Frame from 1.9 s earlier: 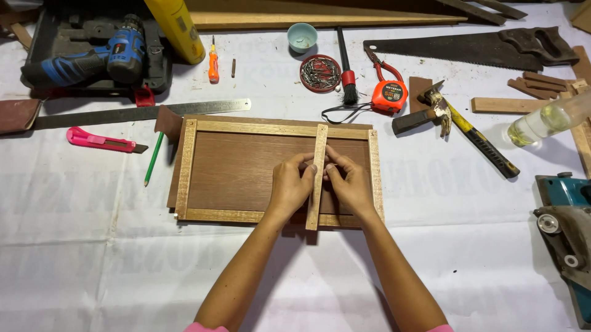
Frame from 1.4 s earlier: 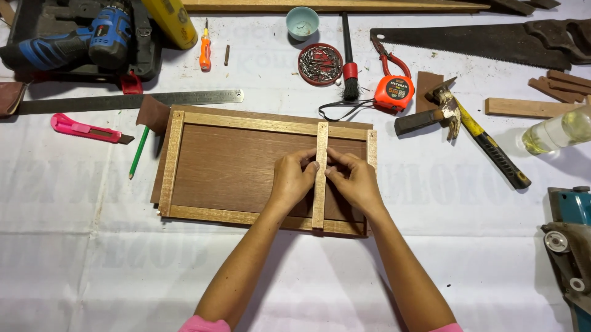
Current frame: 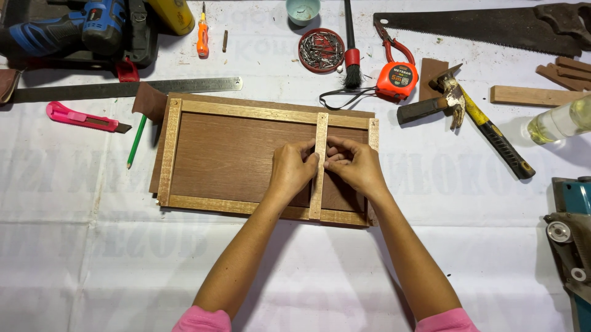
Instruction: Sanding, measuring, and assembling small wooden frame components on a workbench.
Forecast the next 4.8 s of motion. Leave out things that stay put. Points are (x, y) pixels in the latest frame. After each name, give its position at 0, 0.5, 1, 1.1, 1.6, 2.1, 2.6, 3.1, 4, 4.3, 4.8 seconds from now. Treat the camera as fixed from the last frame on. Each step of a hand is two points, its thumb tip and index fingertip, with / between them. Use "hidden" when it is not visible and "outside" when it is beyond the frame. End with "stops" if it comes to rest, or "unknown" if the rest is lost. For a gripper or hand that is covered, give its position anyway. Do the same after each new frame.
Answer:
left hand: (317, 155)/(315, 141) (316, 156)/(314, 142) (315, 156)/(314, 140) (314, 157)/(314, 141) (316, 155)/(316, 139) (302, 154)/(301, 138) (285, 130)/(288, 119) (302, 60)/(305, 56) (315, 47)/(316, 38) (314, 42)/(313, 39) (311, 40)/(308, 40)
right hand: (327, 163)/(329, 138) (327, 164)/(328, 139) (326, 165)/(326, 139) (326, 165)/(326, 138) (326, 166)/(327, 139) (324, 154)/(327, 135) (295, 139)/(297, 119) (319, 72)/(313, 54) (321, 51)/(322, 40) (321, 41)/(324, 37) (319, 42)/(320, 35)

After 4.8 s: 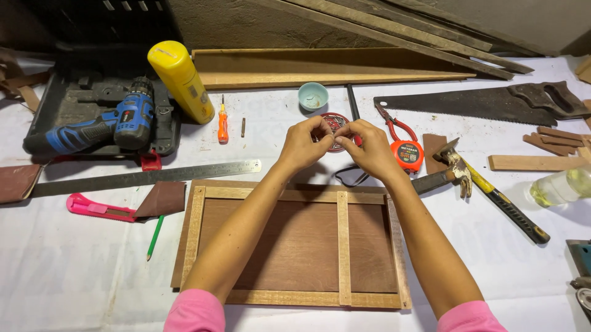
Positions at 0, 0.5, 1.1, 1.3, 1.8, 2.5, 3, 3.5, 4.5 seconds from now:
short-handled claw hammer: (444, 177) (444, 177) (444, 177) (444, 177) (444, 177) (444, 177) (461, 167) (460, 166) (315, 185)
small metal nail: (333, 137) (320, 198) (303, 267) (295, 279) (274, 289) (452, 237) hidden hidden (350, 190)
left hand: (330, 137)/(326, 136) (316, 197)/(313, 197) (299, 274)/(298, 271) (291, 286)/(289, 282) (265, 297)/(263, 290) (451, 232)/(450, 224) (468, 189)/(474, 175) (470, 182)/(477, 156) (331, 197)/(326, 187)
right hand: (338, 140)/(338, 134) (325, 201)/(324, 194) (308, 267)/(308, 256) (300, 279)/(297, 268) (283, 288)/(274, 280) (456, 243)/(455, 231) (487, 193)/(486, 184) (493, 200)/(491, 190) (355, 189)/(352, 184)

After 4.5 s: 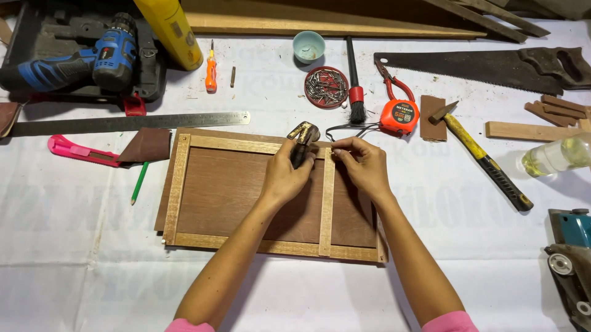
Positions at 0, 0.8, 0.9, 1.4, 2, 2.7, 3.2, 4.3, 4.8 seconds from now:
short-handled claw hammer: (300, 146) (305, 163) (305, 162) (303, 159) (304, 160) (308, 166) (311, 168) (308, 166) (315, 150)
small metal nail: (332, 151) (348, 146) (345, 149) (332, 152) (327, 151) (325, 153) (326, 153) (324, 155) hidden
left hand: (312, 156)/(308, 146) (319, 181)/(308, 168) (320, 181)/(309, 167) (315, 173)/(307, 166) (314, 174)/(306, 168) (316, 182)/(308, 173) (325, 191)/(310, 174) (316, 184)/(307, 174) (320, 166)/(314, 155)
right hand: (338, 150)/(335, 145) (353, 146)/(350, 142) (349, 149)/(347, 146) (336, 150)/(332, 144) (333, 152)/(329, 147) (333, 155)/(327, 148) (331, 156)/(327, 147) (327, 157)/(324, 148) (330, 153)/(342, 136)

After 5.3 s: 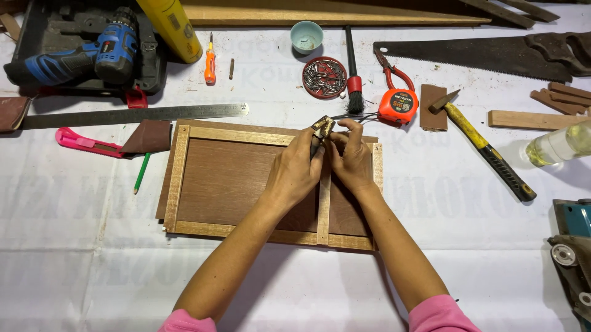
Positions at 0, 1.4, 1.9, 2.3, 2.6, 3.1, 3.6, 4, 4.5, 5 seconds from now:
left hand: (320, 149)/(314, 129) (323, 147)/(317, 125) (320, 148)/(315, 127) (322, 147)/(317, 127) (321, 148)/(316, 125) (321, 151)/(314, 125) (316, 148)/(313, 127) (321, 150)/(316, 126) (323, 149)/(319, 128) (325, 144)/(322, 115)

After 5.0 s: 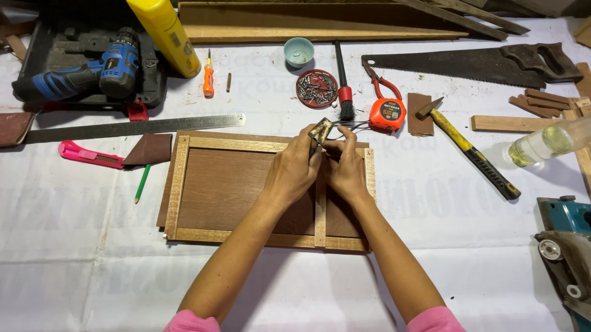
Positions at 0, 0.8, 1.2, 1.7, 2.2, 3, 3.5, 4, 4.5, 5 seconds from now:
short-handled claw hammer: (318, 136) (320, 147) (318, 149) (315, 148) (296, 151) (294, 146) (309, 141) (312, 143) stops
left hand: (318, 150)/(314, 124) (316, 161)/(312, 134) (316, 164)/(311, 140) (315, 163)/(309, 152) (304, 160)/(296, 153) (297, 162)/(285, 145) (304, 158)/(296, 138) (303, 160)/(300, 139) (308, 158)/(301, 142) (296, 157)/(300, 139)
right hand: (327, 158)/(340, 127) (325, 157)/(339, 128) (324, 158)/(338, 131) (326, 157)/(337, 131) (310, 166)/(337, 131) (332, 155)/(330, 137) (328, 154)/(332, 147) (328, 153)/(332, 147) (345, 155)/(338, 147) (328, 154)/(334, 143)

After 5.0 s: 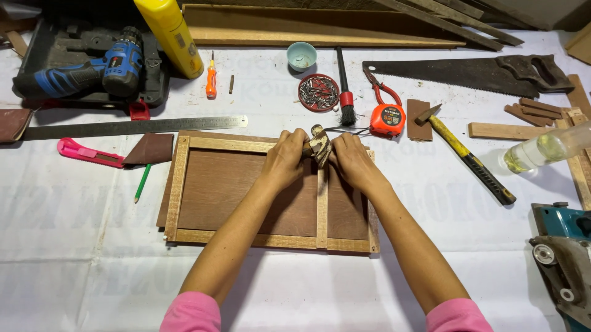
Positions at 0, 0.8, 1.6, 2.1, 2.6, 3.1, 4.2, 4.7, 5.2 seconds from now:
short-handled claw hammer: (314, 148) (306, 151) (434, 147) (447, 131) (445, 133) (437, 138) stops
left hand: (297, 159)/(301, 141) (306, 165)/(295, 143) (429, 163)/(427, 145) (441, 151)/(442, 132) (437, 150)/(440, 134) (437, 167)/(445, 145) outside outside outside
right hand: (329, 156)/(335, 146) (328, 167)/(327, 148) (447, 156)/(458, 138) (458, 145)/(466, 127) (453, 146)/(461, 128) (440, 172)/(451, 153) outside outside outside

